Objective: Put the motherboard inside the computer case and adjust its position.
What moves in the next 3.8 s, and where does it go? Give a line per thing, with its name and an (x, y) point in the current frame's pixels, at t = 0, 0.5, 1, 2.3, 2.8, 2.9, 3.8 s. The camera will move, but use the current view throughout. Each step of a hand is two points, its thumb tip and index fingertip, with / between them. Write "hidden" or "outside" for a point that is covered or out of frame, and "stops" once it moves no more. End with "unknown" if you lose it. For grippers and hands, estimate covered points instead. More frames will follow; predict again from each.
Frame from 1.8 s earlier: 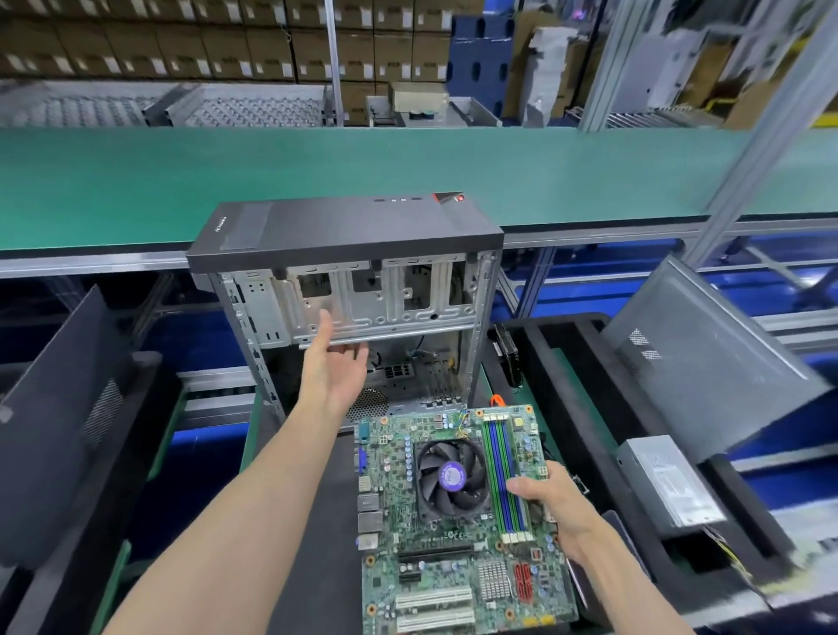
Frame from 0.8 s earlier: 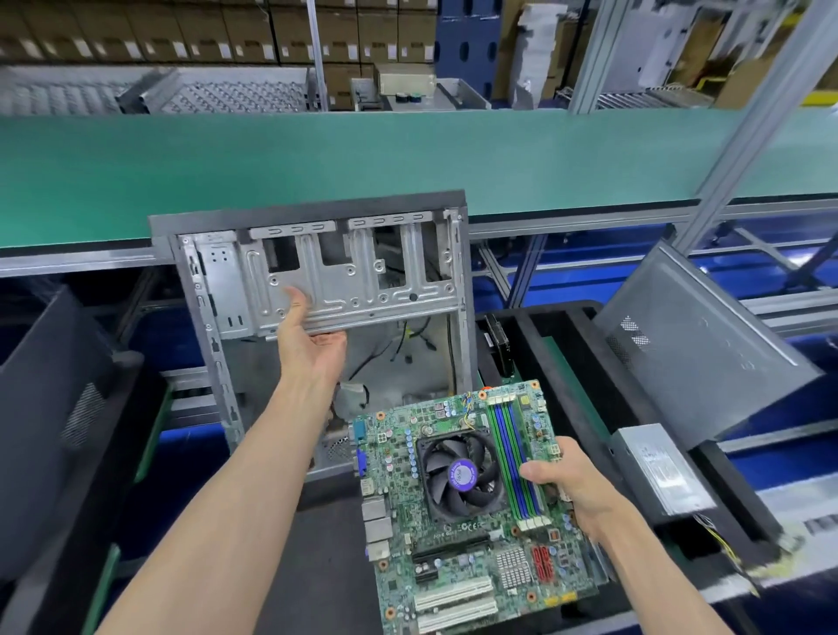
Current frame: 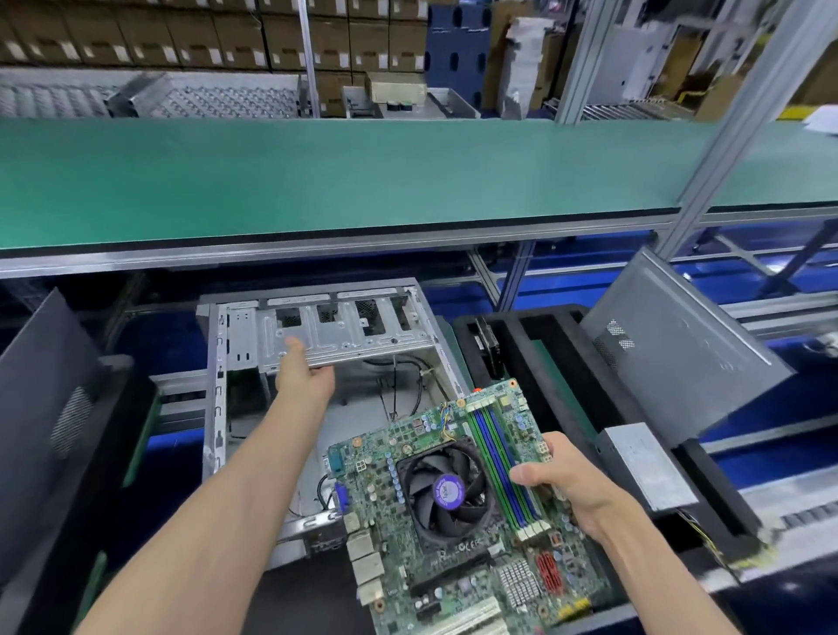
green motherboard with cooling fan: (465, 521) (461, 488) (431, 449) (447, 352) (456, 361) (456, 358) (482, 366)
open metal computer case: (334, 399) (348, 404) (355, 410) stops
long black cable with white tag: (390, 393) hidden hidden (416, 441) (413, 431) (406, 431) (351, 371)
left hand: (298, 333)/(313, 339) (335, 352)/(343, 360) (326, 339)/(358, 367) (397, 488)/(384, 460) (398, 439)/(398, 449) (385, 439)/(391, 447) (343, 376)/(342, 384)
right hand: (510, 479)/(515, 431) (492, 436)/(508, 410) (461, 393)/(483, 380) (487, 325)/(499, 334) (496, 335)/(510, 346) (498, 334)/(511, 345) (524, 339)/(539, 348)

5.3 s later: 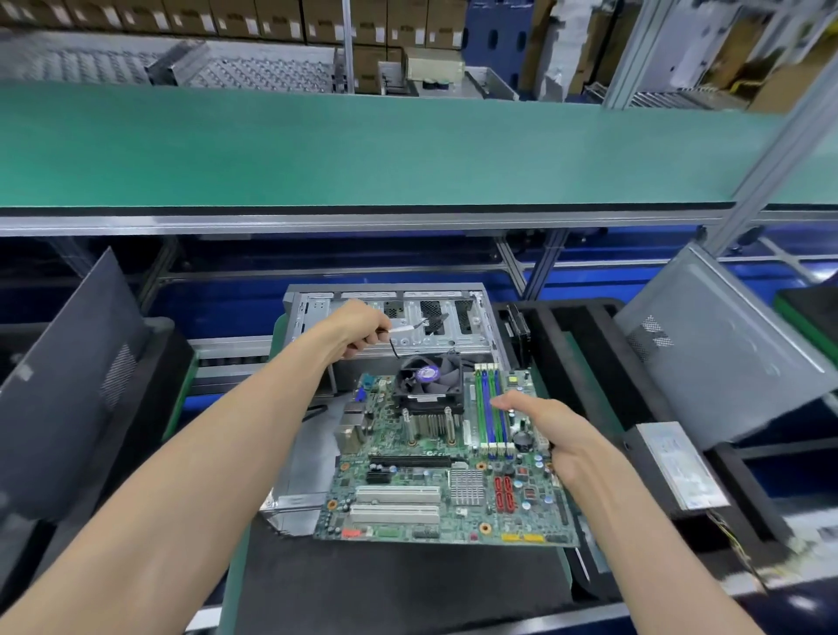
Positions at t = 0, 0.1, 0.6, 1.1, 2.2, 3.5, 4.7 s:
green motherboard with cooling fan: (445, 458) (428, 458) (400, 455) (400, 449) (397, 443) (387, 431) (418, 423)
left hand: (384, 327)/(384, 338) (384, 324)/(383, 336) (388, 318)/(379, 340) (396, 342)/(382, 361) (403, 407)/(373, 358) (396, 387)/(351, 349) (411, 388)/(359, 374)
right hand: (483, 395)/(492, 391) (466, 396)/(479, 391) (432, 397)/(440, 387) (427, 394)/(437, 379) (410, 373)/(442, 386) (455, 382)/(460, 398) (450, 409)/(472, 385)

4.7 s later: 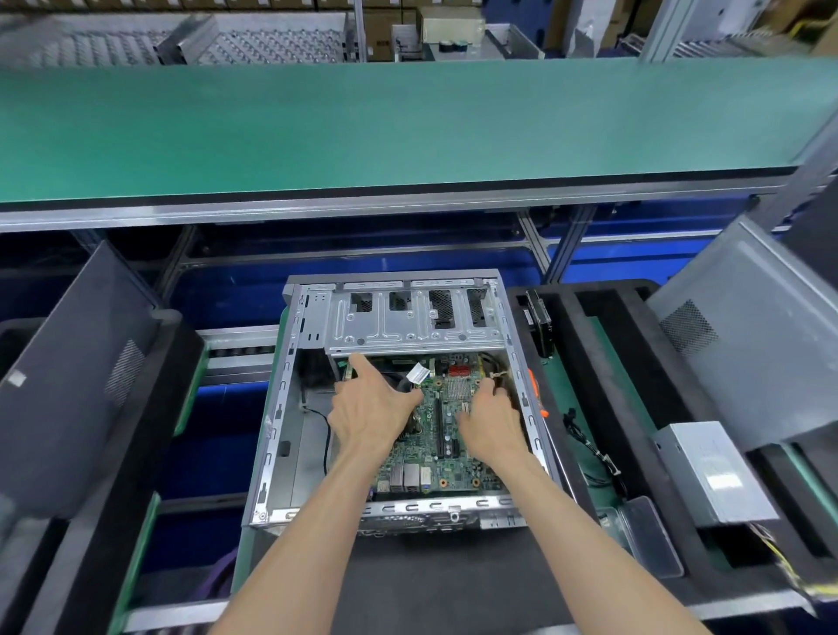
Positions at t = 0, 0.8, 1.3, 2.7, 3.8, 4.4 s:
short looped black cable with tag: hidden (415, 491) (415, 491) (375, 477) (354, 476) (344, 482)
left hand: (417, 389)/(361, 374) (421, 383)/(368, 376) (426, 377)/(389, 393) (365, 485)/(359, 484) (380, 407)/(381, 419) (350, 425)/(355, 436)
right hand: (460, 409)/(485, 383) (447, 434)/(439, 408) (410, 423)/(415, 360) (404, 416)/(430, 359) (405, 425)/(424, 366) (405, 429)/(421, 367)

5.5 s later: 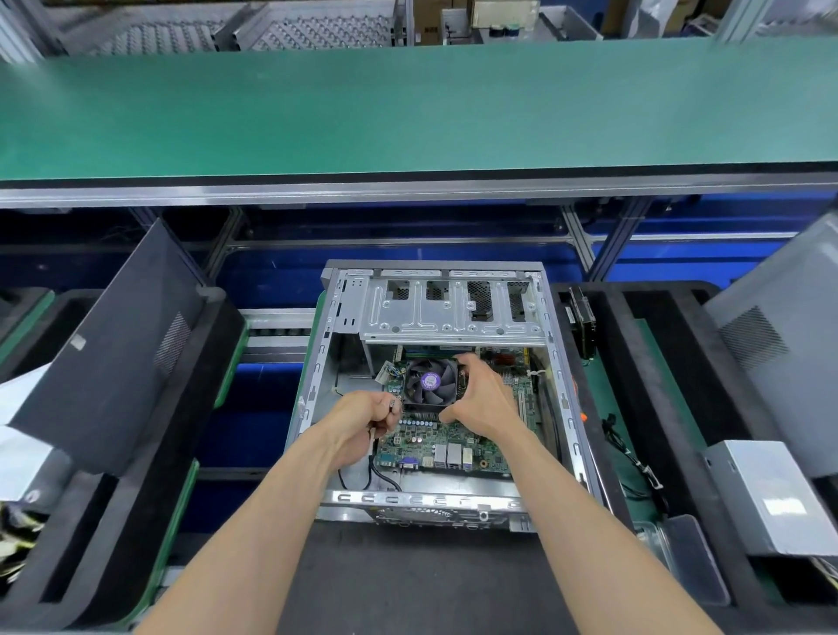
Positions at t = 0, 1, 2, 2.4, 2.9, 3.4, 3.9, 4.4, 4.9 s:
left hand: (378, 421)/(393, 414) (390, 440)/(393, 432) (392, 451)/(400, 448) (389, 450)/(394, 447) (392, 451)/(401, 448) (391, 454)/(401, 450) (396, 452)/(403, 449) stops

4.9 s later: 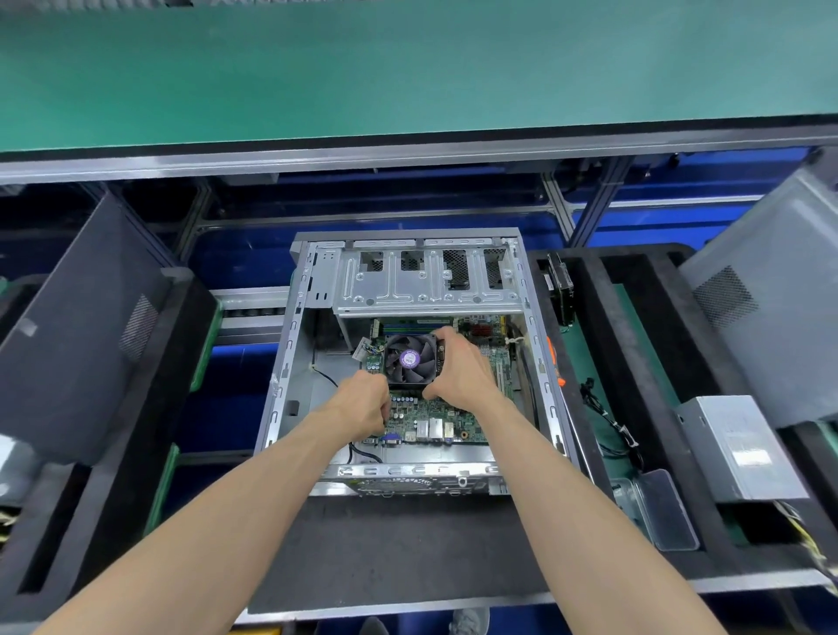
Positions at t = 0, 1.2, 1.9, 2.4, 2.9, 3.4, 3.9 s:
long black cable with white tag: (361, 350) (361, 350) (361, 350) (361, 350) (362, 372) (352, 367) (358, 361)
short looped black cable with tag: (356, 450) (360, 433) (361, 427) (365, 431) (379, 434) stops
left hand: (378, 423)/(383, 422) (363, 399)/(364, 408) (352, 391)/(361, 396) (350, 391)/(355, 394) (354, 388)/(356, 394) (334, 379)/(330, 368) (327, 382)/(335, 357)
right hand: (420, 397)/(435, 334) (425, 388)/(429, 338) (406, 401)/(416, 332) (412, 413)/(417, 340) (415, 428)/(418, 352) (416, 433)/(417, 361) (417, 436)/(418, 363)

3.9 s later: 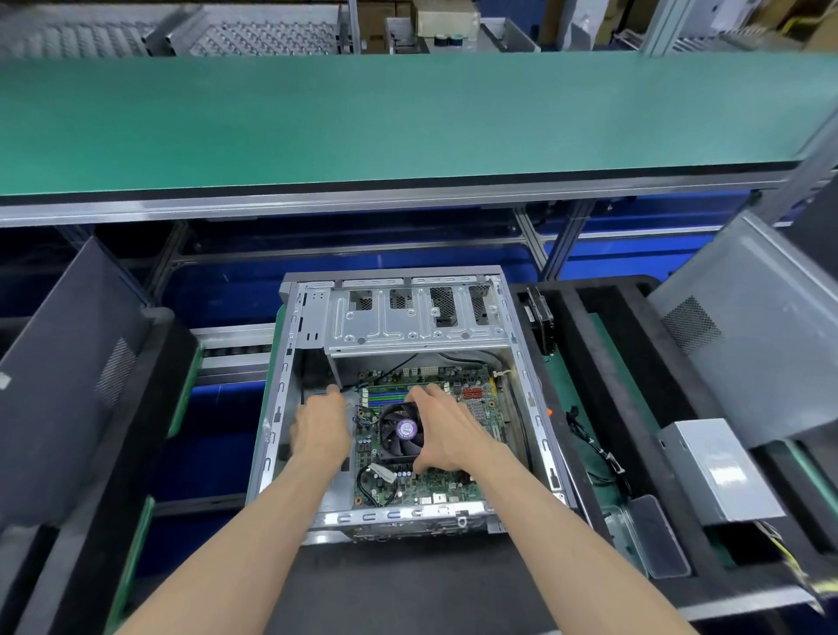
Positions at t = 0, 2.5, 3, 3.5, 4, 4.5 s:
long black cable with white tag: (350, 399) hidden hidden (348, 468) (348, 468) (350, 432)
right hand: (412, 474)/(410, 399) (429, 454)/(415, 408) (427, 455)/(410, 396) (429, 452)/(411, 403) (422, 459)/(408, 400) (416, 478)/(408, 402)

